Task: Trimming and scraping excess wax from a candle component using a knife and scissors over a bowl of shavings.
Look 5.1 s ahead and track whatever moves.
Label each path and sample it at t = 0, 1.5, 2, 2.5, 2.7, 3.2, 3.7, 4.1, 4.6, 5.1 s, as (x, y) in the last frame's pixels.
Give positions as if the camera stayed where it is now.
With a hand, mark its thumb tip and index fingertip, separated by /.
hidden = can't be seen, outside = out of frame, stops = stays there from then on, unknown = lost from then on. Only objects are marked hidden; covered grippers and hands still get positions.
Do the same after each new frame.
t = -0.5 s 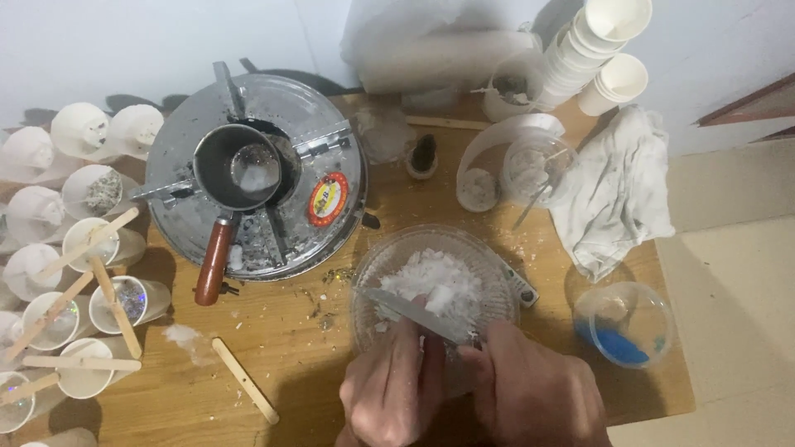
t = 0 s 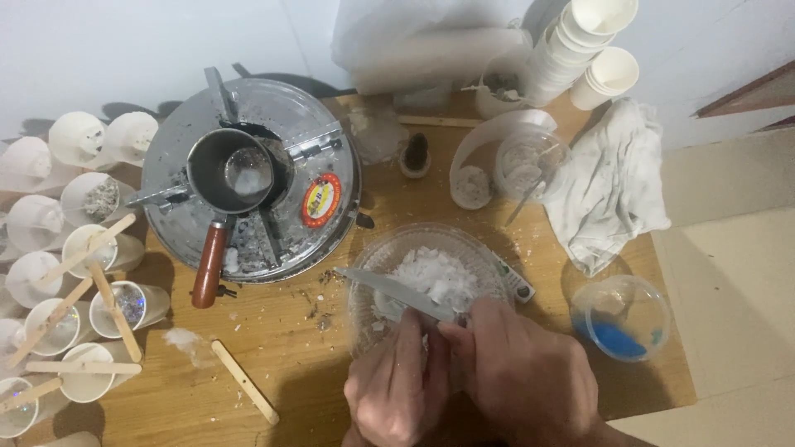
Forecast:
knife with yellow handle: (422, 304) (430, 270) (465, 248) (475, 242) (463, 263) (498, 276) (456, 253) (406, 239) (476, 216) (629, 262)
round white wax candle piece: hidden hidden hidden (411, 294) (407, 290) (419, 298) (431, 312) (411, 309) (413, 305) (386, 286)
clear plastic tub with blue wax: (622, 320) (622, 320) (622, 320) (622, 320) (622, 320) (622, 320) (622, 320) (622, 320) (622, 320) (586, 312)
left hand: (430, 325)/(428, 338) (435, 332)/(422, 335) (406, 325)/(412, 333) (404, 301)/(407, 283) (399, 302)/(394, 276) (406, 304)/(413, 282) (431, 360)/(430, 293) (431, 334)/(423, 284) (441, 321)/(415, 278) (413, 310)/(386, 265)
right hand: (448, 328)/(484, 339) (456, 242)/(505, 284) (470, 252)/(516, 268) (503, 236)/(540, 276) (481, 269)/(549, 291) (463, 320)/(479, 279) (442, 311)/(449, 316) (416, 292)/(456, 297) (475, 273)/(476, 273) (609, 302)/(639, 324)

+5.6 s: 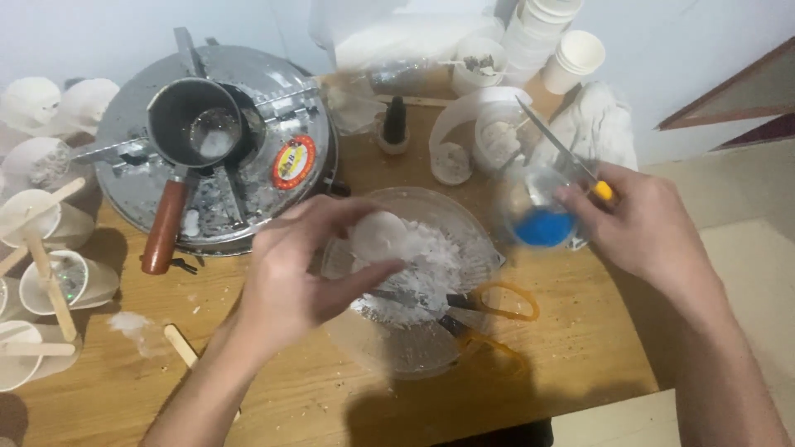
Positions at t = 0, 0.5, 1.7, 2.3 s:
knife with yellow handle: (571, 158) (509, 201) (447, 182) (407, 250)
round white wax candle piece: (379, 237) (384, 246) (404, 232) (400, 260)
clear plastic tub with blue wax: (537, 209) hidden (515, 188) (515, 188)
left hand: (399, 264)/(376, 208) (408, 280)/(376, 217) (375, 245)/(390, 211) (396, 259)/(396, 262)
right hand: (563, 190)/(569, 180) (500, 217)/(485, 213) (425, 235)/(427, 232) (418, 262)/(413, 245)

